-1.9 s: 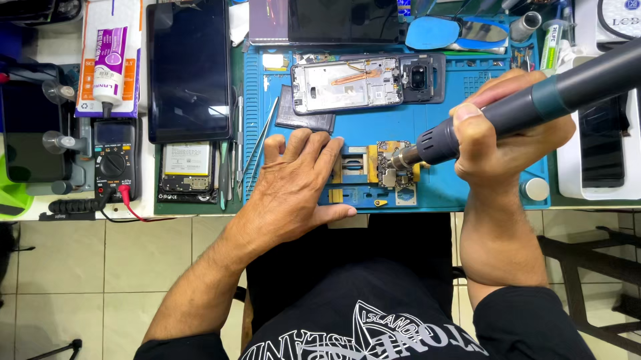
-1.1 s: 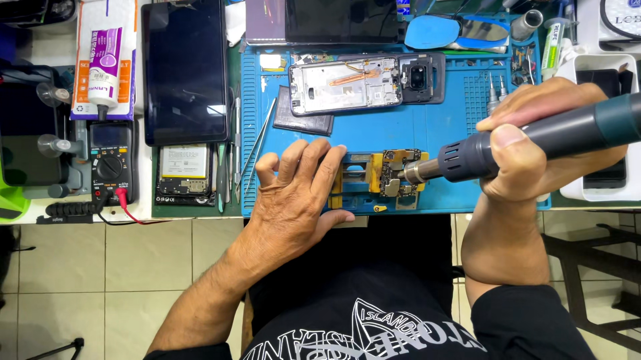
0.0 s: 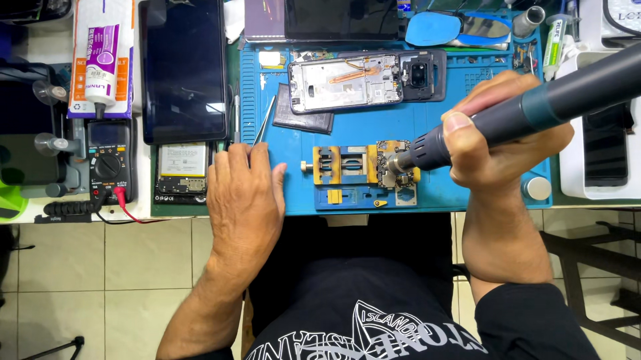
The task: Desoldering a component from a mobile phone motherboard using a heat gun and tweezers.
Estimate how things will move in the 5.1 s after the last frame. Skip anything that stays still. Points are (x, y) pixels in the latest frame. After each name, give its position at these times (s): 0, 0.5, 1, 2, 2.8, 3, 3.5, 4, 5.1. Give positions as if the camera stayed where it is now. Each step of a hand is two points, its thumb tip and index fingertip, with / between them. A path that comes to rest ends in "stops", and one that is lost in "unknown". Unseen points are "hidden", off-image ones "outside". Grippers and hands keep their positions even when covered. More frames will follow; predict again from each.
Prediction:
dark grey heat gun with teal band: (511, 117) (523, 120) (540, 147) (503, 116) (505, 114) (505, 113) (504, 112) (502, 110) (499, 117)
metal tweezers: (259, 138) (259, 138) (259, 138) (259, 138) (265, 144) (258, 140) (253, 129) (233, 158) (324, 164)
left hand: (282, 165)/(262, 154) (358, 218)/(344, 137) (357, 220)/(346, 147) (273, 163)/(258, 151) (253, 154)/(254, 153) (272, 163)/(256, 152) (254, 157)/(227, 116) (260, 152)/(252, 144) (348, 163)/(345, 158)
right hand: (454, 113)/(471, 110) (465, 115)/(482, 111) (483, 133)/(499, 126) (443, 116)/(460, 115) (450, 111)/(464, 108) (451, 110)/(467, 107) (448, 108)/(464, 104) (443, 109)/(458, 105) (443, 114)/(458, 113)

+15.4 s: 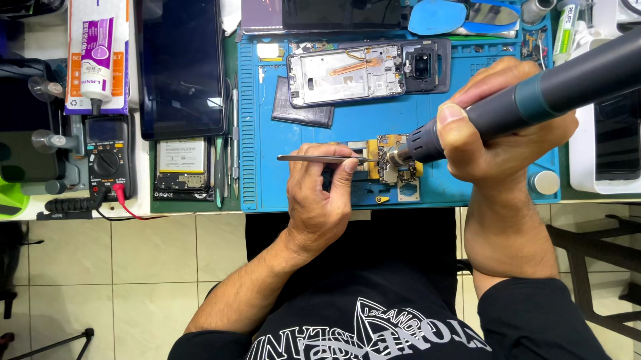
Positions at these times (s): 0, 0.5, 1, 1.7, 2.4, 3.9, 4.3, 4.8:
dark grey heat gun with teal band: (509, 109) (509, 108) (508, 109) (509, 108) (509, 109) (516, 102) (528, 114) (538, 135)
metal tweezers: (327, 159) (327, 159) (326, 160) (324, 161) (327, 164) (245, 124) stops
left hand: (351, 159)/(349, 154) (350, 159)/(348, 154) (351, 159)/(349, 154) (349, 160)/(346, 155) (350, 165)/(350, 160) (359, 223)/(331, 136) (358, 212)/(339, 144) (356, 213)/(340, 143)
right hand: (451, 104)/(465, 104) (449, 105)/(465, 104) (449, 106)/(465, 103) (449, 106)/(465, 105) (450, 107)/(465, 105) (456, 100)/(474, 98) (465, 111)/(477, 105) (474, 123)/(493, 119)

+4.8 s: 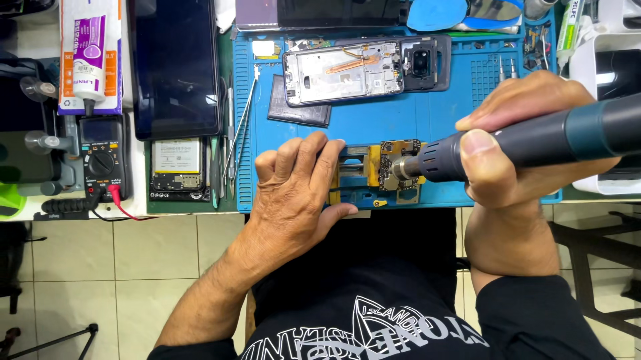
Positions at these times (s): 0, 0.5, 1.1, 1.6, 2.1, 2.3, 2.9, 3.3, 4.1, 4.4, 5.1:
dark grey heat gun with teal band: (537, 139) (539, 139) (528, 131) (514, 122) (498, 111) (497, 111) (498, 109) (493, 109) (502, 109) stops
metal tweezers: (241, 124) (241, 124) (241, 124) (241, 124) (241, 124) (241, 124) (240, 106) (198, 156) (306, 161) (316, 157) (321, 157)
left hand: (353, 214)/(335, 144) (356, 214)/(336, 144) (355, 213)/(335, 144) (354, 215)/(335, 137) (259, 152)/(244, 149) (243, 137)/(238, 133) (227, 139)/(231, 121) (220, 158)/(215, 159) (332, 162)/(332, 153) (338, 159)/(340, 152) (342, 158)/(343, 153)
right hand: (470, 126)/(491, 121) (471, 124)/(487, 124) (461, 121)/(476, 116) (451, 116)/(465, 116) (440, 108)/(459, 101) (440, 106)/(456, 102) (441, 104)/(457, 100) (434, 105)/(451, 104) (441, 107)/(458, 103) stops

